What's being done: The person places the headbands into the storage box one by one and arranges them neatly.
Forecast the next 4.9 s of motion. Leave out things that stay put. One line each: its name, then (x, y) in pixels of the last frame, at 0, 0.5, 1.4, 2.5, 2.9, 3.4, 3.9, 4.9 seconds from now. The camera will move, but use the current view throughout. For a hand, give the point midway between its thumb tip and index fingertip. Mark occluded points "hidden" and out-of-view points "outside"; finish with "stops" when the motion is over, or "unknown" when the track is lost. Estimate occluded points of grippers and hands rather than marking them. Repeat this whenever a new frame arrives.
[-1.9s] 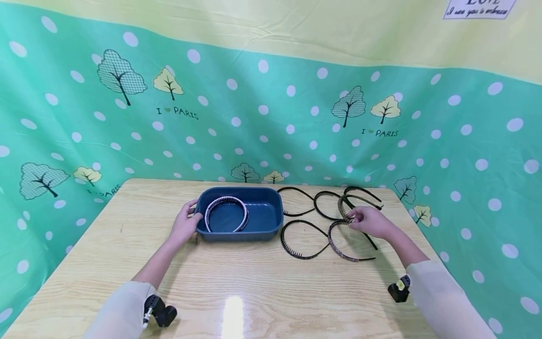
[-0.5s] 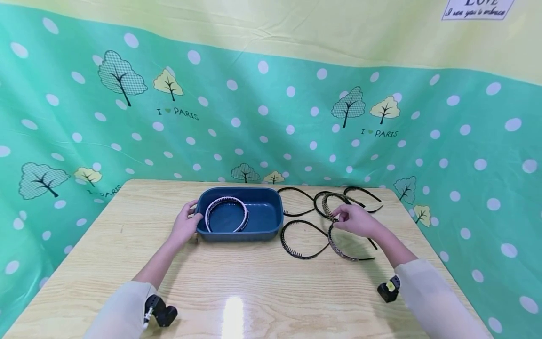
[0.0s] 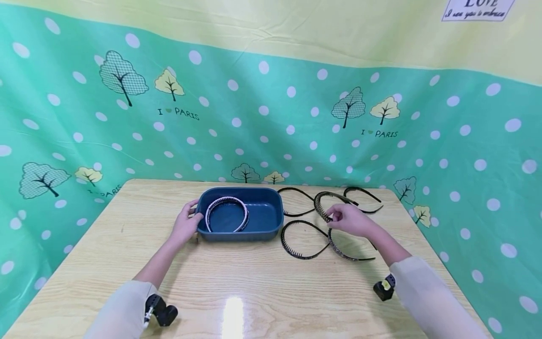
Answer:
black headband with gold pattern: (331, 206) (322, 205) (311, 204) (290, 203) (285, 203) (278, 203) (269, 203) (248, 204)
right hand: (325, 223) (316, 221) (304, 219) (283, 218) (277, 218) (271, 219) (262, 220) (242, 221)

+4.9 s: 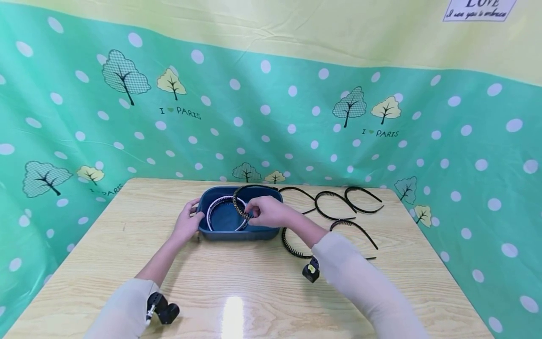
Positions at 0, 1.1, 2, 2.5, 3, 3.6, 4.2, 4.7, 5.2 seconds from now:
black headband with gold pattern: (250, 203) (236, 207) (230, 209) (228, 210) (226, 211) stops
right hand: (243, 220) (227, 223) (220, 222) (215, 223) (212, 224) (211, 225) (210, 225) (211, 223) (216, 220)

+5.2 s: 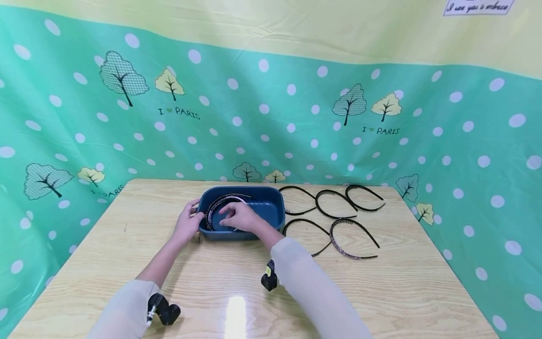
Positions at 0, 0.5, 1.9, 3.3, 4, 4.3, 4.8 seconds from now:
right hand: (216, 220) (223, 217) (248, 205) (299, 200) (327, 208) (333, 210) (344, 213)

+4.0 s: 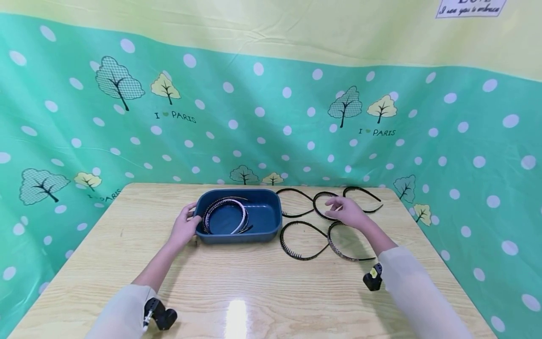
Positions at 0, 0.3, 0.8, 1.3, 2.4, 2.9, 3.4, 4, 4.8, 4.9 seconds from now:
right hand: (324, 210) (330, 212) (341, 215) (350, 220) (345, 224) (343, 225) (344, 225) (349, 222) (350, 213) (348, 212)

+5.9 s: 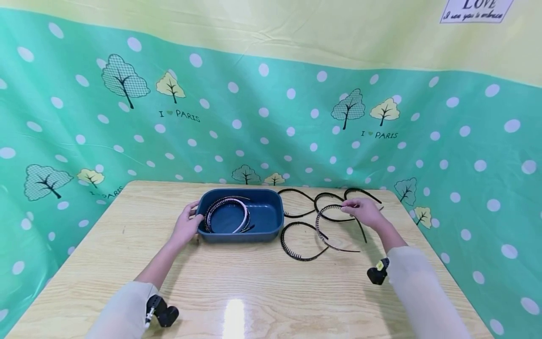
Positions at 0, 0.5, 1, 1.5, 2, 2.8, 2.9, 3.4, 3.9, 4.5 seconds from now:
black headband with pink pattern: (338, 228) (331, 226) (325, 225) (320, 222) (316, 220) (309, 217) (308, 217) (302, 215) (297, 215) (291, 212)
right hand: (340, 208) (332, 207) (326, 205) (322, 203) (318, 200) (310, 197) (309, 197) (303, 196) (298, 194) (292, 193)

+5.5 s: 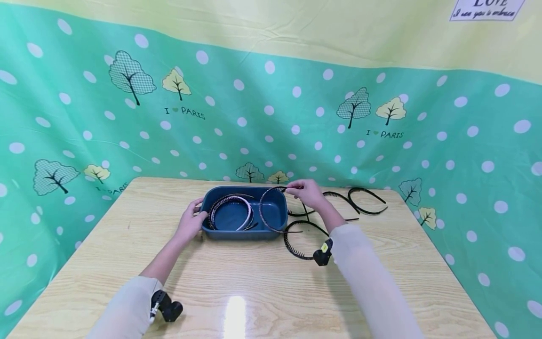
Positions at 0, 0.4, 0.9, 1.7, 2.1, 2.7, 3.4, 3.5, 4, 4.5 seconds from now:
black headband with pink pattern: (282, 209) (276, 207) (271, 205) (265, 203) (263, 202) (257, 200) (246, 204) (245, 205) (240, 207) (235, 209)
right hand: (283, 189) (278, 188) (273, 185) (267, 183) (265, 182) (261, 180) (251, 185) (250, 187) (246, 189) (241, 192)

